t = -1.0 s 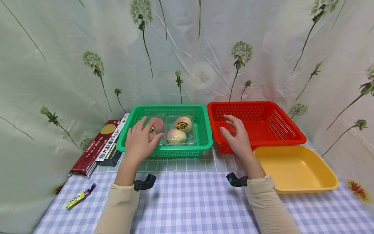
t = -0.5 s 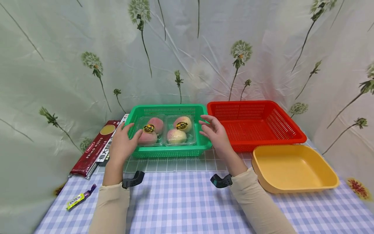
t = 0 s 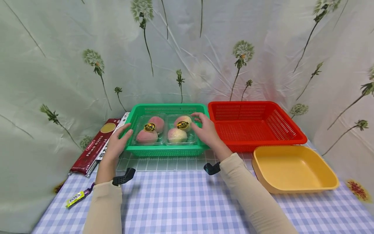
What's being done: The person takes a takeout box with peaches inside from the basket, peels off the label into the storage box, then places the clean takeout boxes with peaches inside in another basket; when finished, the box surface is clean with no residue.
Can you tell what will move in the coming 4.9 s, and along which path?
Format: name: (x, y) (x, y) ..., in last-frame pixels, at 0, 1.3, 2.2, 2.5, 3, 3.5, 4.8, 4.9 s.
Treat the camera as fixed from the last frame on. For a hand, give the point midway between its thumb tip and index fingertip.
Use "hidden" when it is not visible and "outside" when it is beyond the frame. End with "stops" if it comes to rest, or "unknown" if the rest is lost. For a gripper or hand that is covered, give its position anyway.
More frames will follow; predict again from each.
clear box of yellow-pink peaches: (181, 129) (182, 127) (183, 127) (184, 120) (191, 123) (198, 140) (204, 178) (204, 175)
round black and gold label: (183, 125) (181, 122) (181, 123) (184, 115) (196, 117) (203, 134) (205, 170) (205, 168)
left hand: (127, 126) (129, 126) (129, 126) (128, 126) (127, 126) (127, 123) (192, 157) (194, 162)
right hand: (189, 119) (185, 118) (185, 120) (191, 113) (204, 117) (210, 129) (209, 160) (209, 159)

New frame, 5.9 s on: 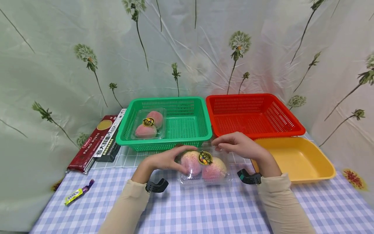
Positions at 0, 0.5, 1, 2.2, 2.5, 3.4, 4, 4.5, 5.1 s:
round black and gold label: (205, 158) (205, 158) (205, 159) (208, 159) (207, 160) (210, 160) (251, 138) (264, 151) (260, 159)
right hand: (213, 148) (203, 151) (202, 153) (208, 154) (206, 154) (209, 156) (251, 138) (264, 150) (266, 148)

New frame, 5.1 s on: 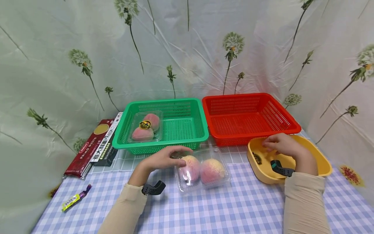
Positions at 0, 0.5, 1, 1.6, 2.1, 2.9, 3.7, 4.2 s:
clear box of yellow-pink peaches: (201, 170) (201, 175) (202, 179) (201, 179) (212, 146) (233, 114) (238, 123) (252, 122)
left hand: (188, 160) (190, 155) (193, 156) (197, 157) (197, 130) (217, 105) (225, 118) (240, 124)
right hand: (262, 147) (269, 128) (287, 121) (283, 126) stops

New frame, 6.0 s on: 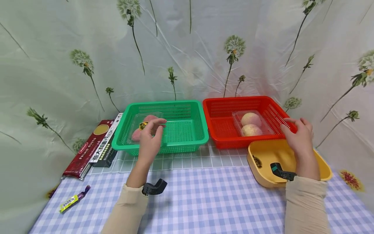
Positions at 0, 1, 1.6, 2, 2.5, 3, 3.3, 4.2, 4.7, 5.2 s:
clear box of pink peaches: (146, 128) (146, 128) (146, 128) (146, 128) (146, 129) (156, 129) (162, 128) (174, 124) (187, 155) (193, 173)
round black and gold label: (143, 125) (143, 125) (143, 125) (143, 125) (144, 126) (154, 128) (158, 126) (178, 119) (196, 151) (198, 169)
left hand: (161, 124) (118, 127) (120, 128) (120, 128) (119, 128) (120, 128) (119, 128) (114, 126) (139, 118) (172, 135)
right hand: (284, 121) (204, 126) (170, 124) (158, 125) (158, 124) (164, 122) (168, 119) (192, 112) (199, 135) (199, 151)

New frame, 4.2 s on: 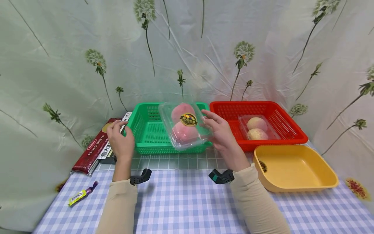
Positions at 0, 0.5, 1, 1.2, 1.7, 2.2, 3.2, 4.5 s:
clear box of pink peaches: (184, 124) (196, 155) (201, 173) (202, 176) (203, 174) (204, 173) (208, 170) (209, 170)
round black and gold label: (188, 120) (206, 152) (206, 169) (205, 173) (208, 169) (210, 167) (215, 163) (216, 165)
left hand: (124, 124) (150, 118) (182, 135) (188, 144) (193, 160) (193, 168) (198, 165) (198, 165)
right hand: (202, 114) (208, 136) (207, 152) (207, 156) (209, 155) (217, 154) (213, 158) (213, 161)

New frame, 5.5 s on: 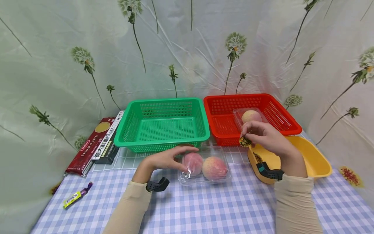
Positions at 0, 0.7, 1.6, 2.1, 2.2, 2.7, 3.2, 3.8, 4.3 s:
clear box of pink peaches: (203, 166) (204, 170) (204, 171) (204, 172) (205, 172) (203, 175) (206, 177) (213, 150) (225, 122)
round black and gold label: (245, 141) (265, 148) (270, 155) stops
left hand: (192, 162) (189, 163) (194, 157) (196, 153) (197, 153) (200, 157) (202, 156) (198, 133) (207, 110)
right hand: (243, 136) (264, 146) (270, 152) unknown

